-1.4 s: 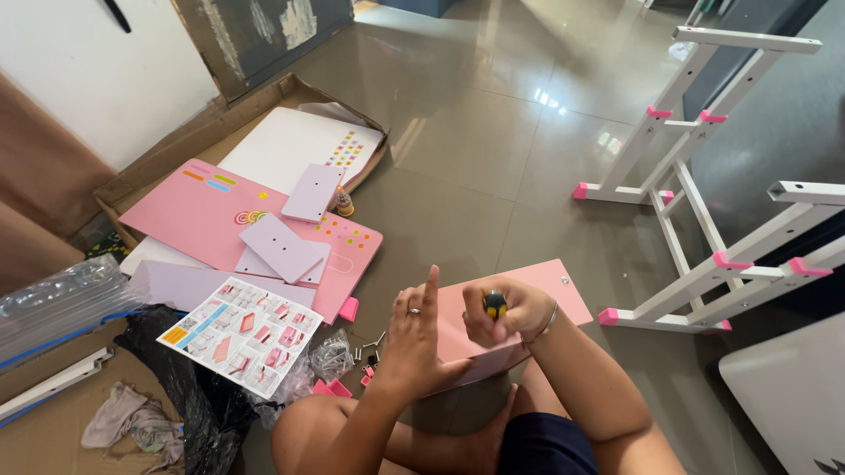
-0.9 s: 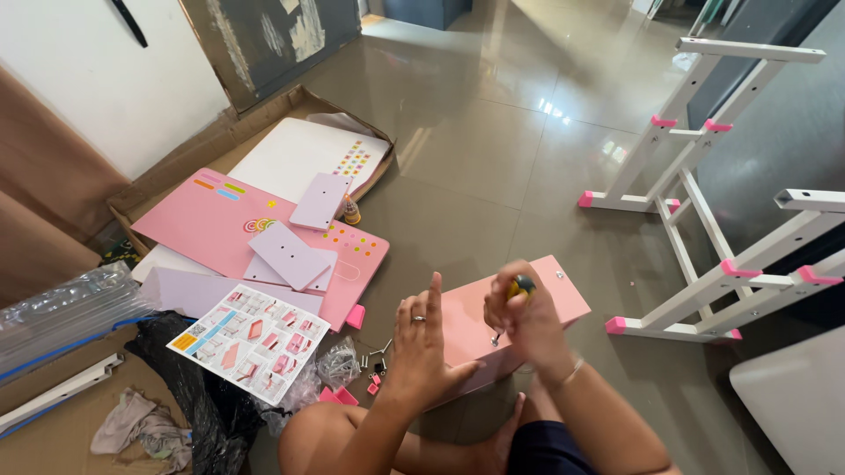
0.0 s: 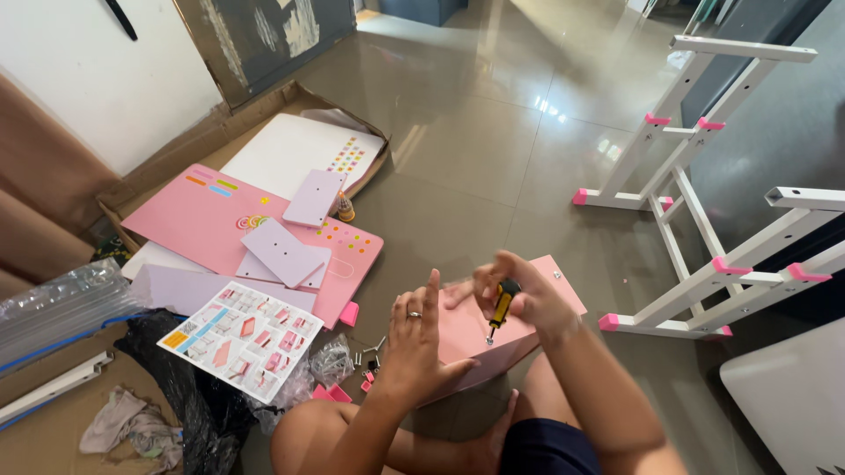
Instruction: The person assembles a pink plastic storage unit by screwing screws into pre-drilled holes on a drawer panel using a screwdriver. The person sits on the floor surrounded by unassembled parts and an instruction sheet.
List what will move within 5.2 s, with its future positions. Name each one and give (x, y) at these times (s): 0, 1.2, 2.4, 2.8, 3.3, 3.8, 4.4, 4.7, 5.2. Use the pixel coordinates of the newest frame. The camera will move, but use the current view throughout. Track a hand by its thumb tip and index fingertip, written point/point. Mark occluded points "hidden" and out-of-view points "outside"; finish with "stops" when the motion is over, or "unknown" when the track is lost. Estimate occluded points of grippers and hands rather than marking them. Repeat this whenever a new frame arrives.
yellow and black screwdriver: (500, 310) (510, 307) (502, 289) (498, 286) (499, 280) (513, 287) (500, 286) (497, 280) (504, 285)
pink drawer: (499, 322) (498, 323) (498, 325) (501, 322) (494, 316) (501, 313) (510, 310) (506, 306) (497, 304)
silver screw: (490, 340) (488, 344) (493, 338) (498, 335) (490, 329) (495, 329) (495, 319) (494, 316) (489, 309)
left hand: (476, 367)/(426, 273) (478, 368)/(427, 277) (449, 386)/(463, 354) (462, 369)/(458, 342) (460, 353)/(428, 307) (481, 350)/(465, 282) (490, 344)/(477, 280) (481, 340)/(479, 281) (479, 339)/(475, 284)
right hand: (518, 299)/(493, 288) (530, 312)/(506, 297) (522, 269)/(489, 266) (507, 280)/(483, 273) (506, 276)/(495, 279) (522, 281)/(509, 283) (524, 270)/(492, 276) (516, 273)/(491, 283) (526, 282)/(498, 289)

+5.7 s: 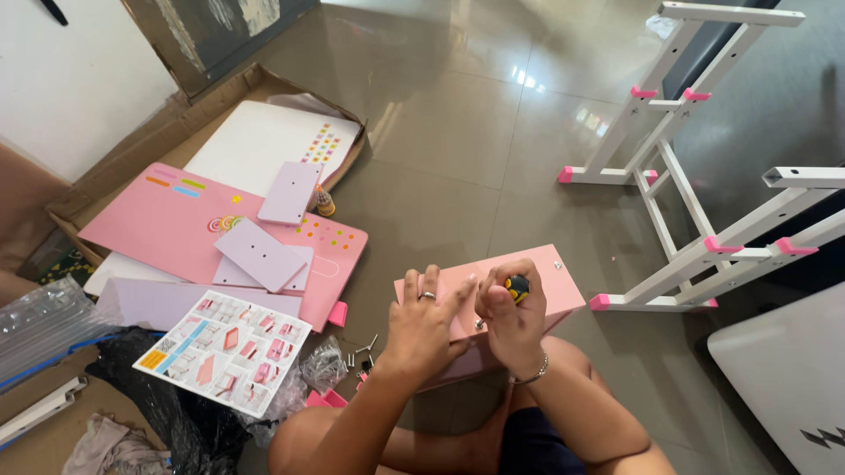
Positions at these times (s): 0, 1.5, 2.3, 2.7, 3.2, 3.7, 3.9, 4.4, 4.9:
yellow and black screwdriver: (510, 294) (518, 320) (515, 316) (518, 316) (521, 317) (517, 318) (515, 318) (512, 319) (580, 295)
pink drawer: (486, 309) (491, 321) (491, 322) (489, 318) (491, 318) (488, 317) (490, 322) (491, 329) (466, 345)
silver screw: (479, 325) (501, 345) (500, 346) (499, 344) (499, 341) (495, 339) (495, 341) (501, 345) (443, 351)
silver screw: (557, 265) hidden hidden hidden hidden hidden hidden hidden (551, 315)
left hand: (470, 346)/(472, 280) (469, 362)/(457, 341) (470, 362)/(456, 340) (470, 362)/(456, 341) (468, 355)/(455, 334) (465, 357)/(452, 335) (465, 357)/(453, 335) (470, 358)/(457, 337) (418, 363)/(397, 310)
right hand: (502, 293)/(499, 285) (532, 334)/(536, 318) (529, 329)/(541, 323) (514, 335)/(513, 323) (512, 338)/(541, 323) (524, 322)/(532, 316) (520, 321)/(530, 314) (513, 321)/(531, 311) (588, 305)/(584, 278)

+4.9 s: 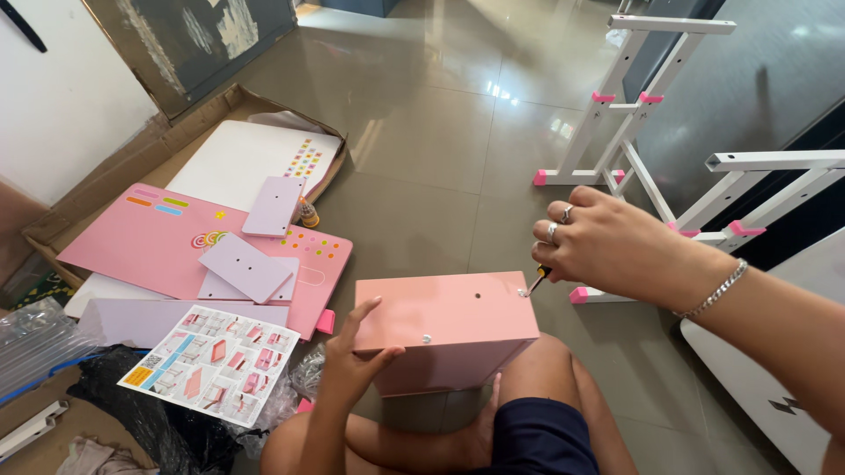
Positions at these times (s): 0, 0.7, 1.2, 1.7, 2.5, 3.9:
yellow and black screwdriver: (544, 270) (540, 274) (535, 268) (531, 273) (526, 257) (421, 312)
left hand: (403, 350)/(380, 303) (507, 353)/(491, 269) (517, 346)/(494, 266) (515, 346)/(495, 267) (493, 357)/(489, 269) (386, 356)/(380, 335)
right hand: (552, 279)/(547, 255) (547, 274)/(548, 265) (534, 267)/(530, 264) (540, 274)/(533, 272) (544, 261)/(551, 247) (432, 315)/(439, 299)

